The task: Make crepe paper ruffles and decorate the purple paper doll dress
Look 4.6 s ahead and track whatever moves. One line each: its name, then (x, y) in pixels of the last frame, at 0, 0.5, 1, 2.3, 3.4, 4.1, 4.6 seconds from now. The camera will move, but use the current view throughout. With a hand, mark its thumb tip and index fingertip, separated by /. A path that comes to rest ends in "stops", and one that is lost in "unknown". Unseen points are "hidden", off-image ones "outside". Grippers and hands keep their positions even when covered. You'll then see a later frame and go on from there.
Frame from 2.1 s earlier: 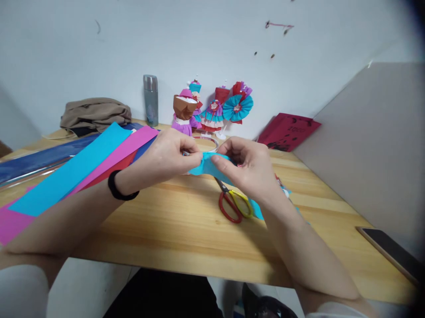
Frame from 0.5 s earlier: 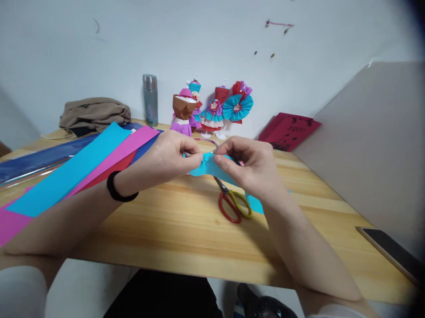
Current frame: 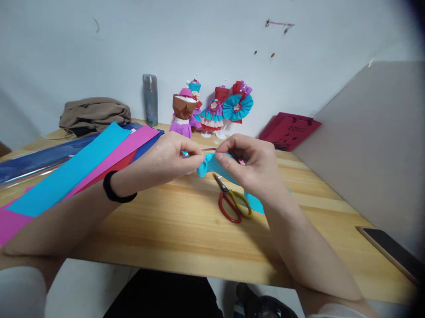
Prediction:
turquoise crepe paper ruffle strip: (212, 165) (214, 169) (213, 171) (213, 172) (223, 154) (211, 171) (216, 178)
thin white tape roll: (207, 153) (206, 152) (206, 151) (199, 147) (213, 129) (204, 148) (202, 149)
left hand: (200, 160)/(193, 174) (202, 158)/(201, 169) (204, 158)/(192, 171) (201, 157)/(194, 172) (225, 164)/(214, 164) (205, 153)/(190, 172) (195, 164)/(183, 174)
right hand: (215, 155)/(219, 161) (211, 156)/(220, 162) (208, 158)/(215, 163) (202, 160)/(206, 158) (220, 141)/(225, 146) (208, 159)/(208, 163) (203, 165)/(203, 161)

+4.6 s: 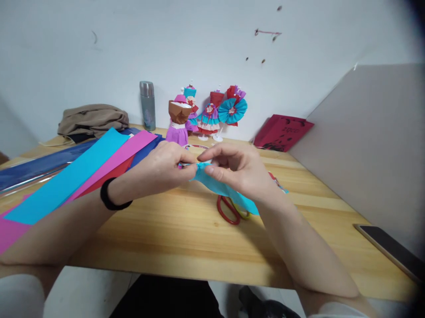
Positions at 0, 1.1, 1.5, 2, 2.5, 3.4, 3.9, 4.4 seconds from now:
turquoise crepe paper ruffle strip: (211, 180) (208, 176) (208, 175) (207, 171) (207, 176) (207, 173) (208, 174) (212, 176)
thin white tape roll: (197, 153) (190, 144) (191, 146) (190, 145) (191, 147) (193, 148) (194, 148) (195, 144)
left hand: (191, 168)/(179, 178) (182, 162)/(171, 170) (183, 163)/(172, 171) (183, 163)/(170, 173) (185, 163)/(171, 172) (185, 164)/(174, 176) (185, 165)/(176, 177) (196, 161)/(208, 155)
right hand: (198, 169)/(199, 164) (202, 164)/(207, 168) (203, 161)/(206, 173) (208, 162)/(215, 168) (203, 165)/(206, 171) (203, 163)/(208, 162) (202, 164)/(200, 159) (206, 162)/(207, 162)

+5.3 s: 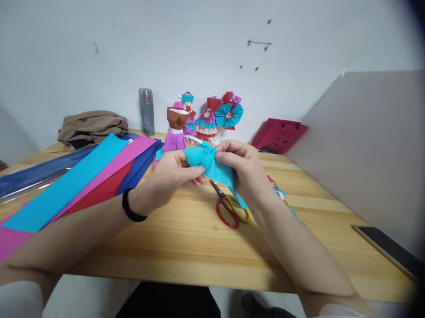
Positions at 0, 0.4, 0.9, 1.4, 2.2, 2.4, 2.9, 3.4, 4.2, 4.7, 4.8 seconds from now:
turquoise crepe paper ruffle strip: (211, 163) (209, 164) (203, 189) (201, 186) (198, 185) (198, 185) (198, 185) (200, 185) (204, 189) stops
thin white tape roll: (195, 141) (196, 144) (195, 155) (195, 166) (189, 163) (191, 165) (191, 165) (192, 165) stops
left hand: (212, 171)/(206, 170) (188, 198)/(165, 196) (199, 167)/(180, 183) (189, 175)/(186, 181) (181, 174)/(179, 182) (181, 176)/(179, 184) (185, 175)/(181, 183) (186, 174)/(180, 183) (191, 176)/(187, 182) (187, 175)/(189, 183) (187, 175)/(188, 183)
right hand: (214, 156)/(217, 155) (213, 158)/(215, 159) (200, 175)/(202, 178) (199, 178)/(194, 171) (195, 178)/(201, 183) (197, 177)/(201, 183) (197, 176)/(198, 182) (199, 174)/(201, 178) stops

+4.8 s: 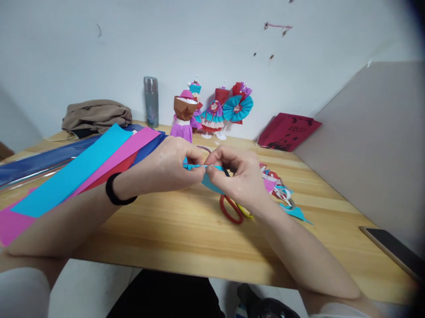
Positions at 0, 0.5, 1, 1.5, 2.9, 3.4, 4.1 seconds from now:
turquoise crepe paper ruffle strip: (211, 181) (212, 171) (211, 177) (210, 177) (205, 172) (219, 149) (218, 145)
thin white tape roll: (202, 155) (194, 150) (199, 153) (196, 150) (197, 151) (205, 124) (207, 120)
left hand: (194, 167)/(195, 176) (192, 158)/(186, 169) (193, 160)/(187, 169) (194, 160)/(187, 169) (195, 161)/(188, 172) (209, 139)/(192, 162) (230, 164)/(213, 158)
right hand: (209, 169)/(207, 172) (203, 169)/(203, 160) (211, 164)/(210, 164) (210, 160)/(214, 171) (207, 161)/(206, 161) (231, 146)/(229, 153) (231, 143)/(231, 150)

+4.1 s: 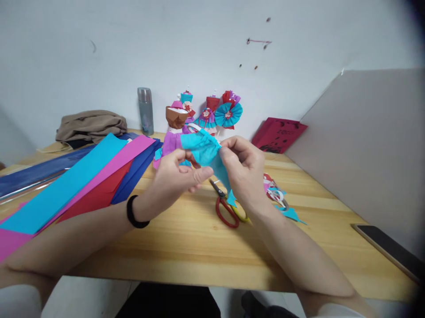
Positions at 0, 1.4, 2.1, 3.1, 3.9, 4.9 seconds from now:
turquoise crepe paper ruffle strip: (208, 152) (195, 182) (205, 197) (203, 177) (197, 171) (197, 168)
thin white tape roll: (196, 130) (193, 162) (194, 166) (188, 156) (186, 155) (188, 152)
left hand: (218, 170)/(204, 165) (190, 168)/(181, 179) (184, 169)/(180, 180) (183, 162)/(176, 177) (181, 160)/(176, 174) (183, 159)/(177, 174)
right hand: (220, 150)/(220, 157) (200, 169)/(199, 176) (194, 183)/(187, 160) (194, 190)/(189, 147) (200, 169)/(200, 171) (198, 169)/(203, 170)

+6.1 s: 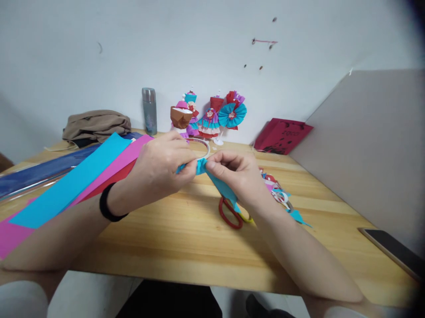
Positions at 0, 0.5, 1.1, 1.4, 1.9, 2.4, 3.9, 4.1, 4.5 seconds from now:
turquoise crepe paper ruffle strip: (206, 170) (205, 168) (206, 172) (215, 148) (211, 160) (213, 174) (207, 171) (208, 168) (202, 176)
thin white tape roll: (196, 150) (198, 152) (201, 154) (201, 124) (199, 130) (204, 150) (184, 147) (184, 146) (196, 159)
right hand: (200, 164)/(207, 171) (204, 162)/(209, 172) (207, 166)/(206, 169) (227, 147)/(229, 151) (220, 152)/(220, 156) (214, 162)/(212, 168) (204, 171)/(203, 162) (206, 167)/(206, 164) (206, 165)/(209, 171)

